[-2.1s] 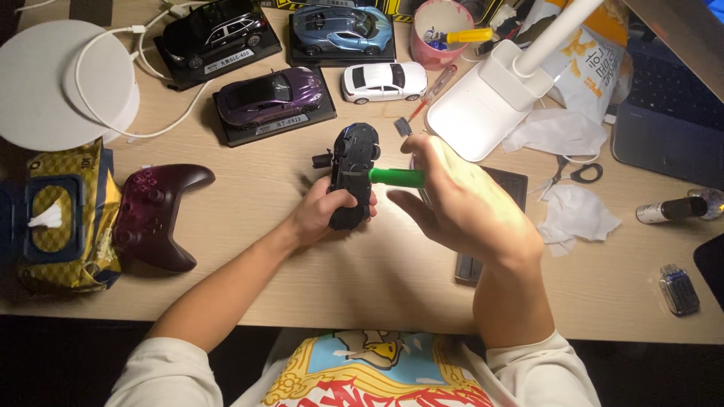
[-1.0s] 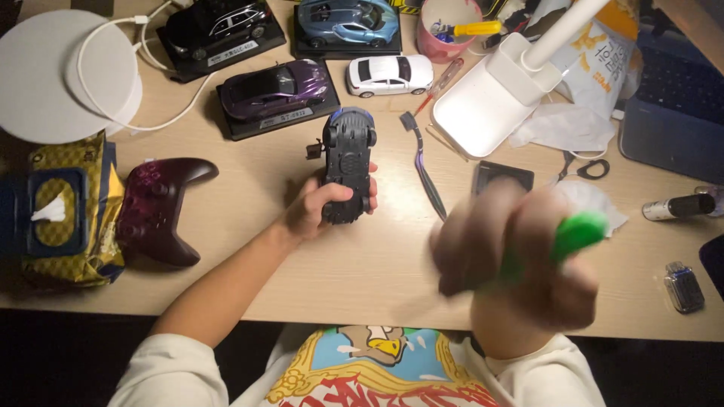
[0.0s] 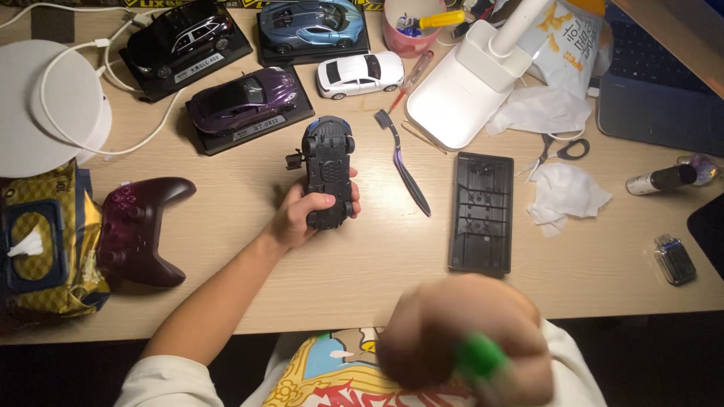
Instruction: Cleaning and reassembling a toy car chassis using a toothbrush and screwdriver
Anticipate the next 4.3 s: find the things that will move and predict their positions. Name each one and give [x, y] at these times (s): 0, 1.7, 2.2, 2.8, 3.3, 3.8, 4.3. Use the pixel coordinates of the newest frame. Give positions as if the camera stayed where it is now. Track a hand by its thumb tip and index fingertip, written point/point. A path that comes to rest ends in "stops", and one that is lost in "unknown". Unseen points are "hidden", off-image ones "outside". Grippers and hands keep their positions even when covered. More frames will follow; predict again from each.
blue toy car with black chassis: [327, 172] [328, 176] [331, 178] [331, 177] [344, 195] stops
green-handled screwdriver: [480, 357] [528, 211] stops
left hand: [332, 198]/[354, 175] [332, 196]/[353, 180] [336, 197]/[356, 182] [339, 191]/[354, 182] [365, 205]/[366, 215] [359, 203]/[332, 228] [360, 206]/[337, 228]

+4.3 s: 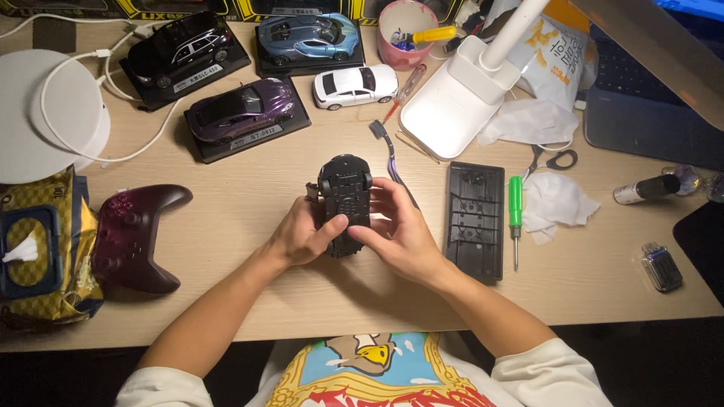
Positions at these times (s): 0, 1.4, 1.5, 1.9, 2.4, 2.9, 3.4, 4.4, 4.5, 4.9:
black rectangular plastic display base: [475, 222] [475, 222] [475, 222] [475, 222] [473, 218] [460, 215] [457, 221] stops
left hand: [358, 211]/[336, 233] [341, 202]/[361, 182] [338, 194]/[357, 189] [339, 187]/[357, 188] stops
right hand: [351, 231]/[367, 182] [358, 225]/[369, 180] [368, 215]/[374, 177] [491, 190]/[492, 186] [492, 205]/[485, 191] [485, 202]/[481, 196] [479, 206]/[480, 204] [480, 206]/[489, 206] [484, 197]/[491, 198] [409, 163]/[410, 162]

